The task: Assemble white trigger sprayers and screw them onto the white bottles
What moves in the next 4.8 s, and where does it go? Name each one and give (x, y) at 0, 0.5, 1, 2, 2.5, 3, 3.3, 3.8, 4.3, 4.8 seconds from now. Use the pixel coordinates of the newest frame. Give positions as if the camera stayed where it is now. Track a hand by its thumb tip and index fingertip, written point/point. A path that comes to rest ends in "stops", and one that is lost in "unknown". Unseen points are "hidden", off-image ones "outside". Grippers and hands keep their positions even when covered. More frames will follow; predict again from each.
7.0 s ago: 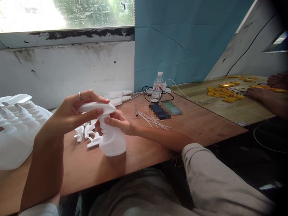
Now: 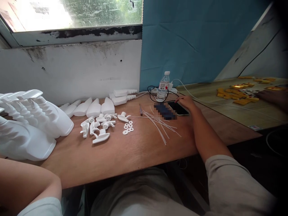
smartphone with lit screen: (178, 109) (178, 108) (174, 108) (170, 108) stops
right hand: (176, 100)/(175, 102) (175, 99)/(176, 99) (174, 97)/(174, 97) (167, 100)/(166, 97) (171, 101)/(170, 99) (166, 103)/(163, 105) (165, 104)/(163, 107) (167, 104)/(163, 107) (167, 103)/(164, 107) (167, 104)/(165, 107)

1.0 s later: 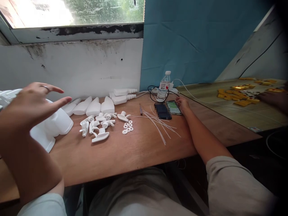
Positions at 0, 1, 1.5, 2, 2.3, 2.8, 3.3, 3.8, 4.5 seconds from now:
right hand: (174, 97)/(175, 97) (167, 100)/(166, 97) (171, 101)/(170, 99) (166, 103)/(163, 105) (165, 104)/(163, 106) stops

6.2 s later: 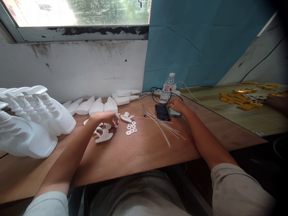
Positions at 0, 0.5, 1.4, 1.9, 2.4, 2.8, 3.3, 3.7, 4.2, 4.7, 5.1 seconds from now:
white trigger sprayer head: (115, 123) (115, 123) (120, 120) (129, 132) (130, 139) stops
small white ring gasket: (135, 130) (135, 130) (135, 130) (135, 130) (135, 129) (136, 128) (135, 128) (130, 134) hidden hidden hidden
left hand: (114, 127)/(117, 126) (114, 126)/(117, 125) (120, 114)/(117, 114) (125, 127)/(121, 128) (127, 136)/(124, 134) (127, 138)/(130, 133) (133, 141)/(131, 133) (133, 141)/(132, 133) (132, 141)/(130, 133) (131, 142)/(131, 141) (131, 141)/(128, 140)

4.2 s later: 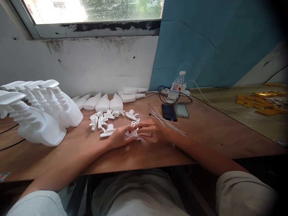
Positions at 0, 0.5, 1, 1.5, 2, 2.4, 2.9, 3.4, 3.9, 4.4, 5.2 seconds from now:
left hand: (136, 138)/(134, 130) (135, 139)/(135, 138) (135, 138)/(132, 137) (135, 138)/(133, 136) (135, 138)/(134, 134) (134, 138)/(136, 133) (135, 138)/(136, 134) (134, 138)/(136, 133) stops
right hand: (140, 135)/(139, 136) (139, 137)/(138, 138) (158, 107)/(158, 108) (189, 113)/(186, 102) (183, 108)/(185, 101) (183, 111)/(184, 100) (185, 113)/(185, 100) (182, 109)/(183, 102) stops

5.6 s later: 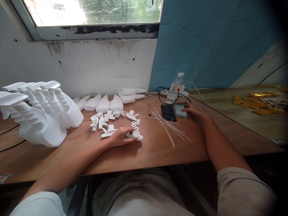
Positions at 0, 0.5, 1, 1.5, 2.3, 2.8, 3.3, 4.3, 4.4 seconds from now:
thin translucent dip tube: hidden hidden hidden hidden (160, 117) (161, 109) (158, 105) (155, 108) (158, 107)
right hand: (180, 110)/(182, 101) (181, 104)/(182, 103) (182, 104)/(183, 103) (156, 114)/(159, 115) (161, 118)/(165, 119) (163, 112)/(165, 113) (156, 109)/(157, 107) (138, 128)/(137, 130) (138, 129)/(138, 131)

